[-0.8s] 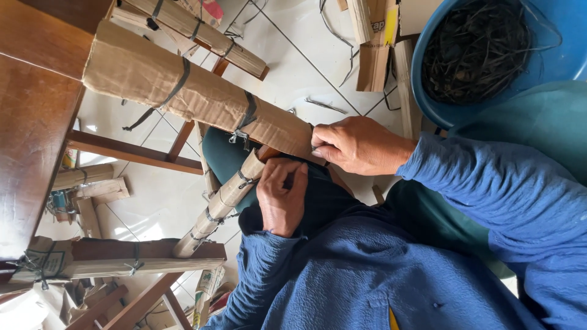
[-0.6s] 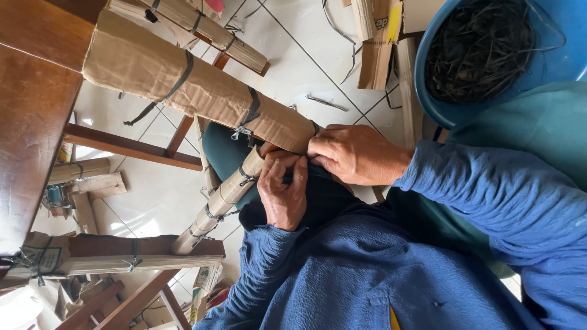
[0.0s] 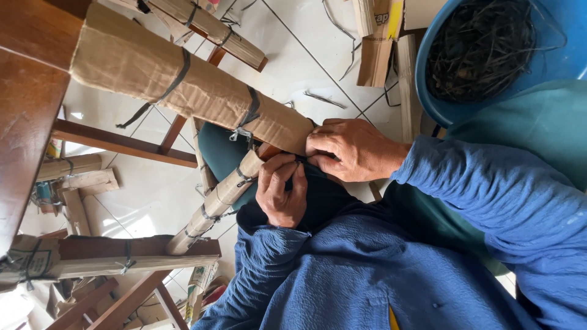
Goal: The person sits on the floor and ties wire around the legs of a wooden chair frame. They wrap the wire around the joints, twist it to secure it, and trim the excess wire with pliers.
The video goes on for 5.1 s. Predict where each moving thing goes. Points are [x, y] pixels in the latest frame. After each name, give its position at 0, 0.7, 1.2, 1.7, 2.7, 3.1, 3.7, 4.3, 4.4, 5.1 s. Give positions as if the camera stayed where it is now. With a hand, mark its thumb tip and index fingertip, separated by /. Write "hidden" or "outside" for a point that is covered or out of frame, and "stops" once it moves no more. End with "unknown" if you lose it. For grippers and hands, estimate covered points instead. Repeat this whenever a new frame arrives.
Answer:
short dark grey tie strip: [311, 125] outside [380, 52] [294, 134] [304, 205] [146, 107] hidden hidden hidden hidden
left hand: [300, 162]/[297, 163] [299, 163]/[297, 162] [301, 160]/[302, 158] [277, 190]/[269, 168] [268, 225]/[277, 227] [143, 121]/[148, 127] [183, 77]/[157, 53] [208, 104]/[198, 99] [208, 123]/[196, 123] [276, 192]/[278, 191]
right hand: [310, 157]/[315, 158] [525, 10]/[534, 10] [446, 66]/[446, 65] [334, 199]/[333, 197] [349, 194]/[346, 194] [345, 184]/[339, 187] [346, 172]/[345, 179] [464, 24]/[461, 43] outside [478, 56]/[481, 60]

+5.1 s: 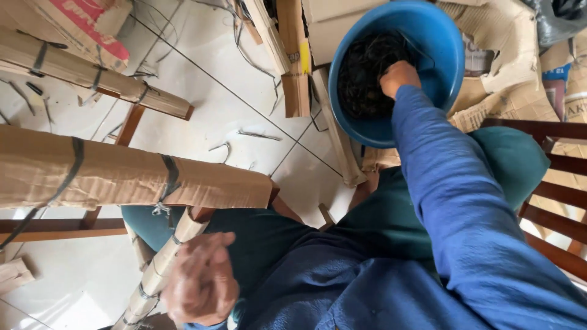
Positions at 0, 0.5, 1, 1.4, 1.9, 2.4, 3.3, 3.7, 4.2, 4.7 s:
long grey tie strip: hidden [431, 50] [345, 75] [304, 126] [268, 208] [249, 213] [247, 187] [249, 180] [239, 182] [233, 188]
left hand: [217, 247]/[219, 246] [285, 211]/[289, 201] [323, 183]/[329, 174] [310, 208]/[304, 190] [265, 216]/[271, 220] [232, 217]/[236, 209] [254, 191]/[251, 180] [246, 189]/[246, 185] [227, 191]/[241, 198] [227, 199]/[234, 201]
right hand: [381, 76]/[385, 79] [444, 11]/[443, 19] [345, 69]/[344, 75] [311, 124]/[309, 127] [282, 191]/[289, 202] [250, 144]/[255, 151] [252, 191]/[255, 190] [257, 175]/[259, 176] [251, 190]/[237, 188] [245, 198]/[238, 193]

